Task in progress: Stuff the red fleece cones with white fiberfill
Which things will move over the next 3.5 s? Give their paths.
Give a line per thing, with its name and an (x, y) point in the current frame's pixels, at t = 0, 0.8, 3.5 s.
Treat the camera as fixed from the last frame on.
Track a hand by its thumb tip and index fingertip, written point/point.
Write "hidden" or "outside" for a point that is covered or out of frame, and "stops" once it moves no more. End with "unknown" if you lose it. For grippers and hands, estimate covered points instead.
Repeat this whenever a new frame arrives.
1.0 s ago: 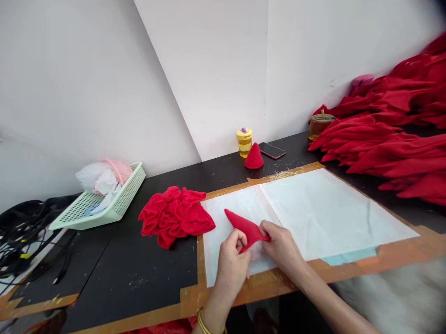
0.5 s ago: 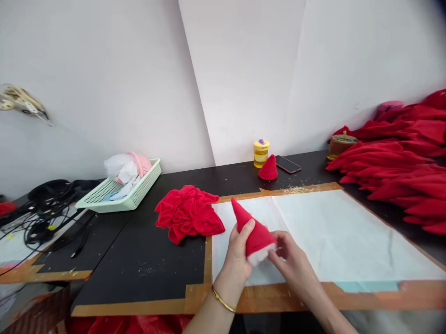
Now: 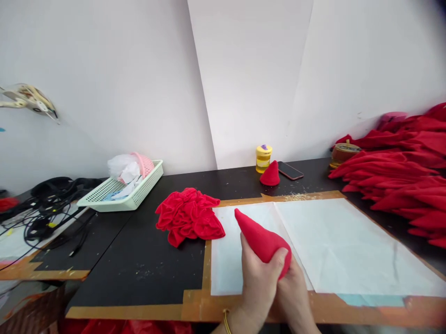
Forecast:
red fleece cone: (264, 243) (245, 250) (226, 251)
left hand: (280, 247)/(254, 222) (244, 281)/(230, 229) (214, 236)/(223, 218)
right hand: (263, 251)/(262, 241) (272, 259)/(266, 241) (251, 284)/(259, 251)

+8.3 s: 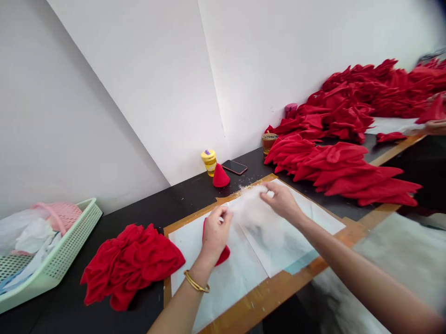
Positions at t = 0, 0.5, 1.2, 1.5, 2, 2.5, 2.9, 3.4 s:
red fleece cone: (217, 249) (217, 249) (217, 249) (217, 249) (207, 241) (211, 241) (198, 240) (213, 257)
large clump of white fiberfill: (263, 221) (269, 225) (255, 231) stops
small tuft of white fiberfill: hidden (247, 199) (244, 197) (263, 182) (220, 256) (219, 256) (218, 255) hidden
left hand: (231, 214)/(232, 217) (250, 206)/(244, 195) (245, 207)/(248, 203) (227, 226)/(230, 219) (208, 248)/(213, 240) (222, 247)/(227, 245) (216, 245)/(224, 237) (190, 265)/(174, 251)
right hand: (262, 194)/(260, 197) (255, 198)/(262, 205) (250, 197)/(244, 197) (269, 188)/(266, 184) (226, 250)/(220, 251) (223, 252)/(225, 258) (220, 259)/(213, 254) (218, 264)/(214, 287)

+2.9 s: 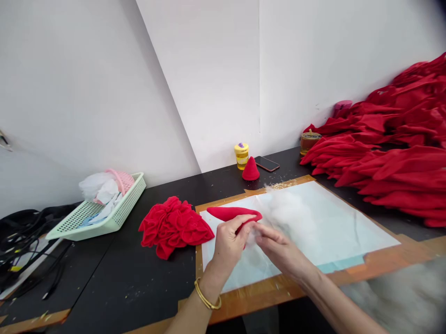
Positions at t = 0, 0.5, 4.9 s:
red fleece cone: (235, 215) (249, 232) (262, 270)
left hand: (252, 223)/(259, 219) (231, 231)/(217, 217) (257, 245)/(248, 235)
right hand: (254, 236)/(246, 231) (253, 239)/(247, 256) unknown

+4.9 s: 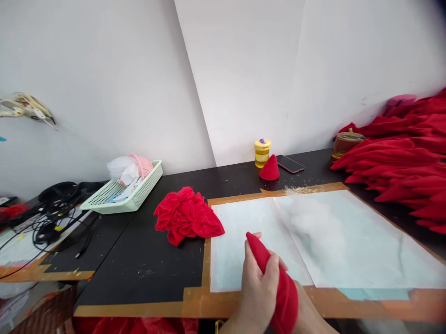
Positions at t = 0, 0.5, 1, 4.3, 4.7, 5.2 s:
red fleece cone: (275, 278) (276, 285) (268, 277) (253, 215) (261, 224) (257, 223)
large clump of white fiberfill: (312, 225) (312, 225) (312, 225) (315, 254) (287, 243) (276, 248)
left hand: (272, 251)/(262, 237) (268, 253)/(267, 247) (254, 237)/(262, 247) (245, 202)/(255, 201) (254, 209)/(262, 208) (263, 237)/(261, 227)

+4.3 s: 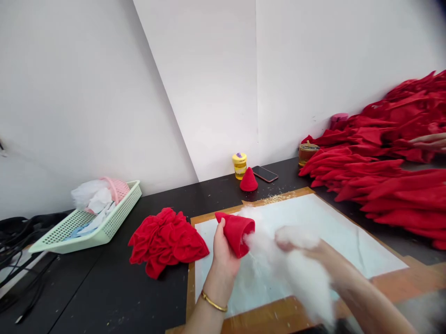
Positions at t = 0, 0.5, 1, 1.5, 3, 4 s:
red fleece cone: (236, 231) (244, 240) (239, 239) (224, 239) (238, 255) (226, 252)
large clump of white fiberfill: (289, 264) (267, 257) (257, 263) (246, 258) (257, 294) (244, 291)
left hand: (226, 219)/(237, 216) (235, 225)/(244, 222) (246, 254)/(244, 243) (242, 250)/(234, 252) (232, 253)/(214, 227) (235, 249)/(227, 238)
right hand: (285, 249)/(280, 248) (262, 243)/(258, 237) (255, 247)/(253, 247) (248, 269)/(245, 239) (240, 246)/(234, 247) (253, 265)/(242, 253)

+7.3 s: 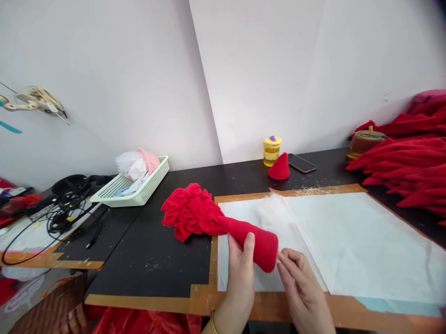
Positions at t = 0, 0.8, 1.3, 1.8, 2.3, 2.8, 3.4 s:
red fleece cone: (252, 243) (264, 252) (270, 260) (256, 259) (245, 256) (245, 248) (244, 241)
left hand: (251, 233)/(243, 222) (274, 256)/(256, 225) (268, 251)/(266, 237) (264, 241)/(254, 231) (225, 225)/(230, 220) (248, 239)/(246, 232) (257, 243)/(242, 223)
right hand: (276, 265)/(266, 252) (267, 278)/(258, 275) (266, 285)/(257, 284) (258, 277)/(249, 273) (272, 289)/(266, 274) (263, 267)/(256, 263) (271, 261)/(265, 250)

